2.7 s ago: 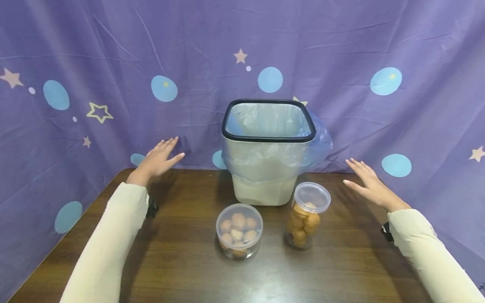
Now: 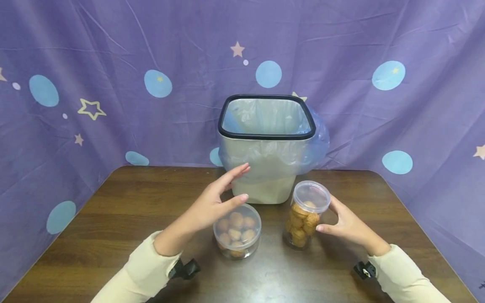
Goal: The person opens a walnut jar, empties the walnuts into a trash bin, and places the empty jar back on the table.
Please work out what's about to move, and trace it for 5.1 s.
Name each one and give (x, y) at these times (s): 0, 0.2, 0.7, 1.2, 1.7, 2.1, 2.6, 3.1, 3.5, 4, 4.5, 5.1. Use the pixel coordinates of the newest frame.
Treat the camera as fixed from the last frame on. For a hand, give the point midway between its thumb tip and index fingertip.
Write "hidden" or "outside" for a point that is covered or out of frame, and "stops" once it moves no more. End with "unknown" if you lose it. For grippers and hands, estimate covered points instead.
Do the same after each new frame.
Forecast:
clear round plastic jar lid: (312, 195) (312, 195) (312, 195) (312, 195) (312, 195) (313, 197) (312, 197) (312, 197) (313, 198) (310, 199) (305, 194) (288, 188)
left hand: (242, 180) (251, 182) (285, 195) (302, 194) (300, 193) (300, 193) (303, 193) (308, 196) (309, 197) (306, 199) (300, 195) (284, 189)
right hand: (309, 208) (309, 210) (304, 215) (302, 216) (301, 216) (302, 216) (300, 222) (299, 227) (298, 230) (297, 230) (298, 227) (293, 226)

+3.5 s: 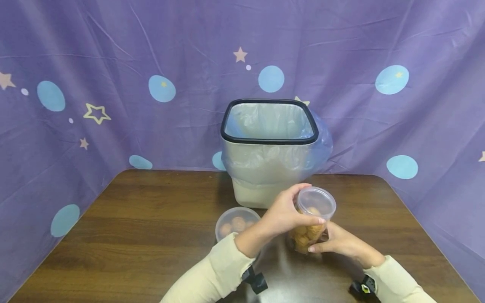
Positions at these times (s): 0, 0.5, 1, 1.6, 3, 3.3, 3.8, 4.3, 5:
tall clear plastic jar of walnuts: (309, 226) (307, 227) (306, 226) (299, 225) (287, 223) (288, 221) (289, 217) (289, 216) (285, 216)
clear round plastic jar lid: (316, 203) (313, 204) (308, 198) (291, 193) (273, 191) (270, 192) (266, 194) (262, 196) (256, 199)
left hand: (312, 202) (309, 203) (303, 199) (287, 194) (270, 192) (267, 192) (261, 194) (258, 194) (258, 197)
right hand: (301, 235) (300, 235) (301, 231) (296, 231) (285, 230) (288, 229) (293, 225) (293, 223) (290, 223)

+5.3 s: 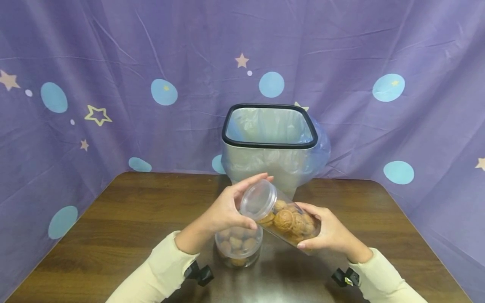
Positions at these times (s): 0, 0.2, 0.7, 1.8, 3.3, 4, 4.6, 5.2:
tall clear plastic jar of walnuts: (284, 218) (284, 218) (283, 220) (277, 213) (279, 227) (279, 228) (279, 225) (279, 222)
clear round plastic jar lid: (258, 199) (257, 201) (256, 203) (252, 197) (254, 209) (253, 211) (255, 207) (254, 203)
left hand: (257, 199) (256, 199) (256, 201) (254, 196) (247, 204) (251, 206) (252, 202) (252, 199)
right hand: (289, 225) (289, 225) (287, 226) (282, 221) (283, 231) (281, 234) (282, 231) (282, 229)

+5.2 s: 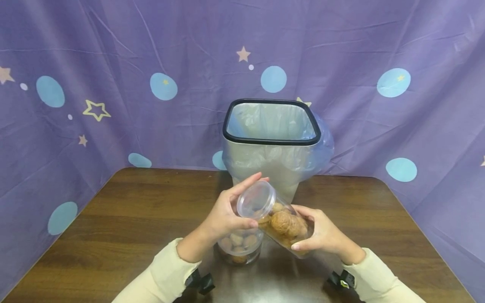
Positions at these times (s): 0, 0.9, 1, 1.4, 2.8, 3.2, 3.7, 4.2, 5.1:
clear round plastic jar lid: (255, 201) (254, 197) (253, 197) (252, 195) (257, 204) (254, 212) (254, 212) (255, 209) (259, 202)
left hand: (254, 197) (254, 194) (253, 194) (251, 190) (243, 202) (247, 207) (248, 210) (250, 207) (253, 201)

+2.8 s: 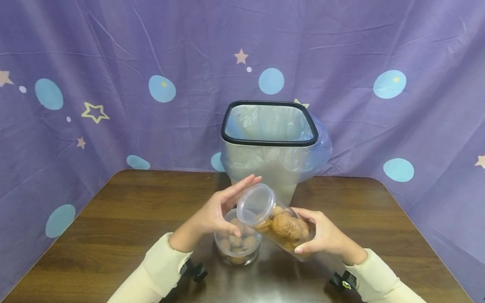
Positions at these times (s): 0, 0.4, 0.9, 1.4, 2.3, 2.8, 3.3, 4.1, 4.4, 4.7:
tall clear plastic jar of walnuts: (280, 225) (278, 230) (279, 231) (278, 228) (282, 221) (282, 217) (281, 215) (280, 215) (281, 217) (281, 221)
clear round plastic jar lid: (255, 205) (252, 213) (252, 213) (253, 210) (257, 203) (257, 198) (257, 195) (256, 192) (258, 195) (258, 200)
left hand: (241, 203) (245, 208) (246, 211) (248, 208) (251, 202) (251, 197) (251, 195) (247, 192) (244, 192) (245, 197)

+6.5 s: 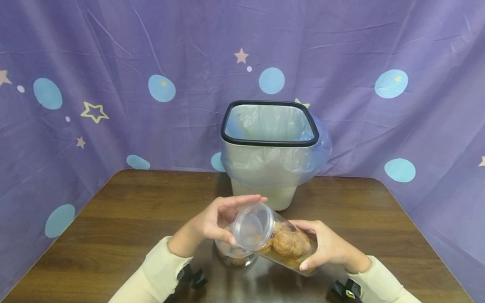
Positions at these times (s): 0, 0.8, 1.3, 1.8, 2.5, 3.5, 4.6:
tall clear plastic jar of walnuts: (280, 240) (281, 234) (283, 231) (282, 227) (280, 220) (280, 218) (280, 235)
clear round plastic jar lid: (253, 226) (255, 218) (257, 213) (256, 208) (255, 200) (255, 198) (252, 217)
left hand: (242, 219) (243, 213) (245, 210) (244, 206) (245, 199) (242, 199) (241, 212)
right hand: (286, 244) (286, 239) (287, 236) (286, 233) (285, 227) (285, 227) (286, 240)

